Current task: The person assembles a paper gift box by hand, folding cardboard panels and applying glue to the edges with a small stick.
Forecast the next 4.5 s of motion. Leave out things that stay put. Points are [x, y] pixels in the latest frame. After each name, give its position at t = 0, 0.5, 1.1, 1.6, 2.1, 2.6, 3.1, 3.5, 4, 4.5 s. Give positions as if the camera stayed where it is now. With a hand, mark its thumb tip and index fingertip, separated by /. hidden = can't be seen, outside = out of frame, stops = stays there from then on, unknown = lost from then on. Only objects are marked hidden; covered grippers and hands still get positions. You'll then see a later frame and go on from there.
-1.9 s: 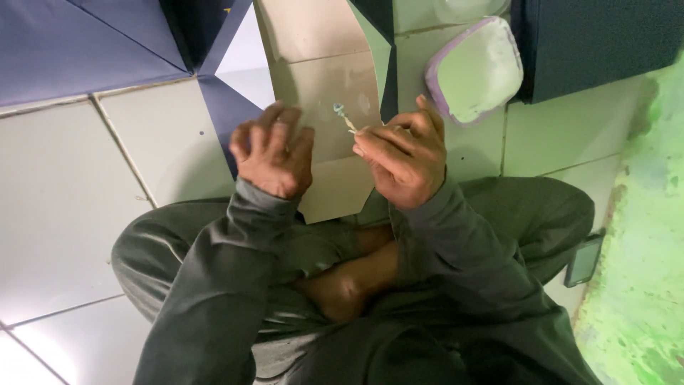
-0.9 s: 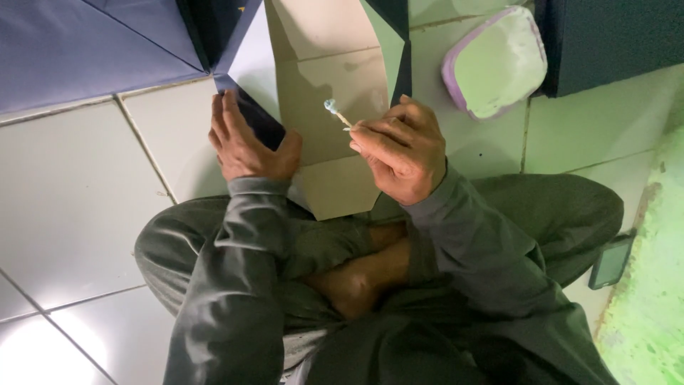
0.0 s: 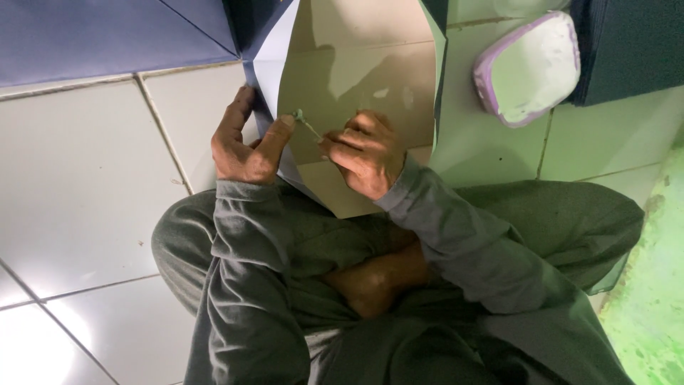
navy paper bag with cardboard-lined base: [353, 64] [355, 65] [359, 65] [362, 69] [363, 72] [363, 74] [357, 67] [352, 72] [351, 74] [350, 80]
small wooden glue stick: [313, 130] [319, 132] [314, 104] [315, 118] [320, 130] [324, 116] [498, 140] [508, 149] [546, 109] [534, 134]
left hand: [289, 117]/[253, 88] [288, 116]/[255, 87] [288, 124]/[254, 91] [293, 124]/[259, 92] [292, 126]/[260, 94] [294, 129]/[263, 97] [291, 125]/[255, 89] [285, 135]/[250, 99] [282, 135]/[257, 94] [282, 143]/[245, 109]
right hand: [318, 150]/[322, 152] [330, 135]/[329, 142] [322, 103]/[326, 94] [331, 124]/[325, 131] [334, 135]/[329, 143] [339, 121]/[332, 122] [550, 150]/[520, 156] [535, 175]/[542, 155] [555, 139]/[577, 124] [395, 184]/[370, 158]

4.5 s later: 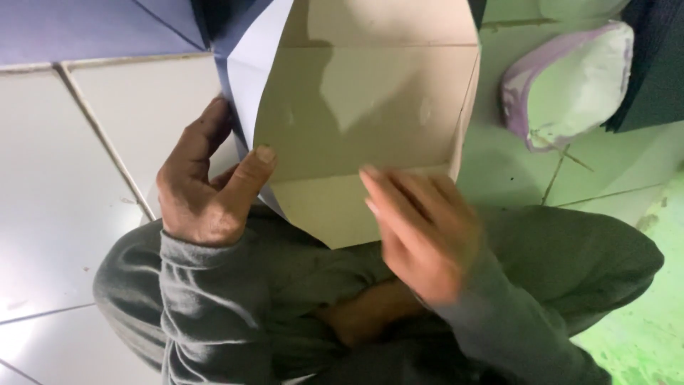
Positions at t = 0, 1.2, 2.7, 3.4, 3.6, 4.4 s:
navy paper bag with cardboard-lined base: [358, 73] [352, 62] [357, 76] [359, 83] [357, 83] [361, 99]
left hand: [269, 151]/[220, 100] [272, 156]/[225, 104] [276, 171]/[231, 123] [278, 177]/[229, 126] [276, 178]/[227, 127] [271, 202]/[228, 152]
right hand: [402, 201]/[377, 172] [366, 128]/[348, 124] [451, 244]/[454, 229] [466, 193]/[475, 165] [474, 191]/[478, 173] [374, 233]/[368, 217]

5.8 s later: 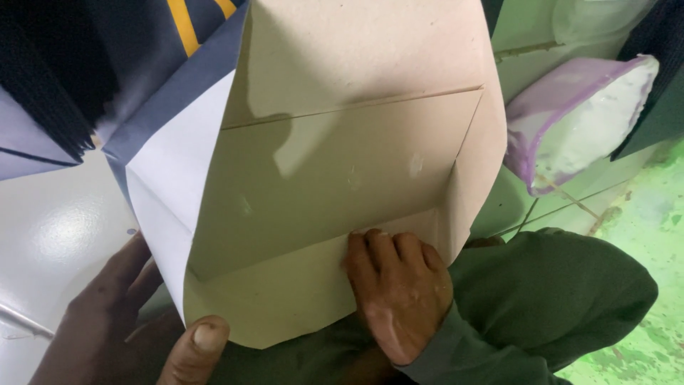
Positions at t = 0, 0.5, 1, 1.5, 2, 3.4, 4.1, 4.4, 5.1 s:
navy paper bag with cardboard-lined base: [326, 134] [316, 135] [317, 133] [293, 131] [310, 105] [261, 26] outside outside outside
left hand: [215, 317]/[188, 207] [213, 320]/[180, 197] [212, 316]/[156, 201] [198, 314]/[137, 203] [202, 259]/[129, 199] [251, 167]/[205, 81] [243, 120]/[213, 38] [230, 128]/[136, 40] [195, 135]/[173, 60]
right hand: [359, 246]/[358, 239] [348, 246]/[352, 238] [345, 247]/[349, 241] [495, 281]/[481, 272] [444, 176]/[441, 125] [304, 182]/[323, 104] [322, 132]/[341, 64] [310, 152]/[326, 79] [318, 79]/[311, 19]

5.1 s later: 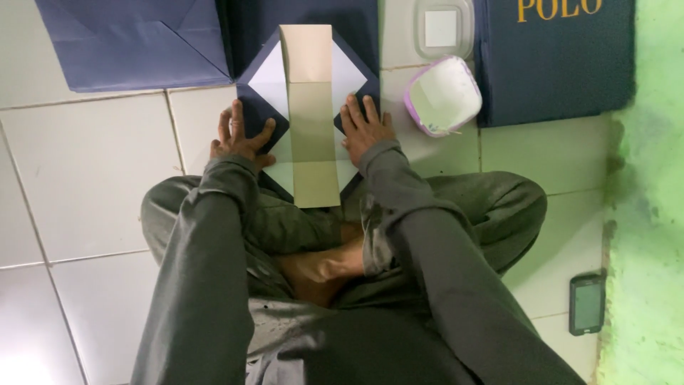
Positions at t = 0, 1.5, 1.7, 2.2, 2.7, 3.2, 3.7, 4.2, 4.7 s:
navy paper bag with cardboard-lined base: [310, 86] [316, 78] [317, 77] [319, 71] [319, 85] [324, 90] [321, 77] stops
small wooden glue stick: [449, 132] [449, 132] [449, 132] [449, 132] [449, 132] [449, 132] [449, 132] [449, 132] [480, 114]
left hand: [270, 161]/[270, 124] [278, 161]/[268, 136] [280, 164]/[272, 138] [266, 131]/[268, 93] [273, 106]/[277, 86] [273, 127]/[263, 102] [279, 156]/[267, 111] [283, 159]/[274, 115] [285, 157]/[275, 113]
right hand: [345, 141]/[342, 110] [358, 153]/[376, 143] [368, 154]/[373, 142] [373, 103]/[376, 59] [373, 112]/[366, 101] [376, 96]/[381, 63] [371, 147]/[366, 129] [499, 106]/[496, 91] [451, 120]/[451, 114]

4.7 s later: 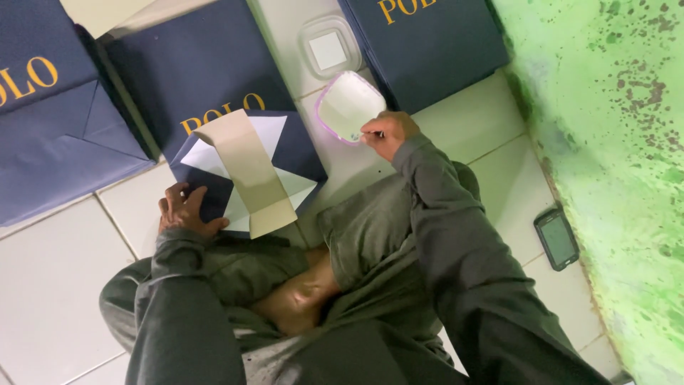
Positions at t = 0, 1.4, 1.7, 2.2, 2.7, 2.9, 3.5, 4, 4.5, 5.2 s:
small wooden glue stick: [367, 135] [342, 124] [341, 120] [336, 131] [339, 126] [339, 122] [333, 125] [345, 111] stops
left hand: [227, 224]/[201, 188] [224, 222]/[200, 189] [222, 217]/[206, 190] [225, 217]/[227, 184] [233, 214]/[223, 176] stops
right hand: [364, 136]/[361, 131] [347, 117]/[350, 115] [351, 115]/[353, 111] [346, 124]/[350, 119] [351, 120]/[353, 116] [354, 113]/[355, 110] [339, 122]/[344, 116] [366, 103]/[366, 102] [376, 96]/[375, 102] [367, 101]/[368, 107]

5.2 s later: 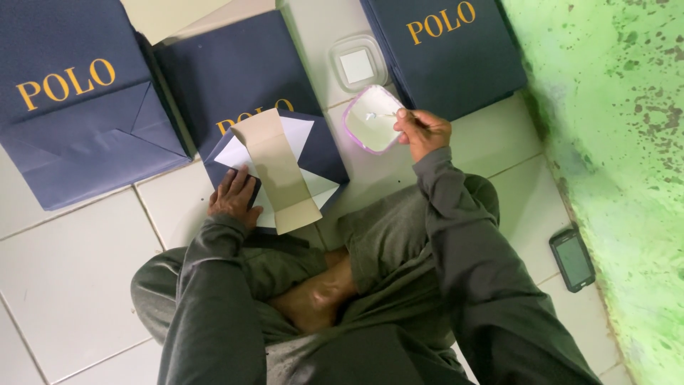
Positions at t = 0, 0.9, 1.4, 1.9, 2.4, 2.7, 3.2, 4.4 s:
navy paper bag with cardboard-lined base: [263, 137] [269, 149] [273, 155] [267, 151] [264, 147] [267, 148] [275, 148] [268, 150]
small wooden glue stick: [386, 115] [386, 120] [292, 166] [279, 146] [273, 144] [284, 140] [315, 129] [229, 116]
left hand: [260, 212]/[253, 180] [225, 190]/[218, 181] [229, 188]/[213, 182] [227, 179]/[220, 175] [218, 175]/[215, 172] [222, 174]/[218, 177] [222, 174]/[214, 173] [220, 170]/[217, 157]
right hand: [398, 111]/[398, 117] [405, 120]/[404, 130] [313, 163]/[312, 170] [295, 142]/[298, 148] [290, 139]/[293, 144] [301, 135]/[302, 141] [341, 120]/[324, 132] [239, 124]/[242, 125]

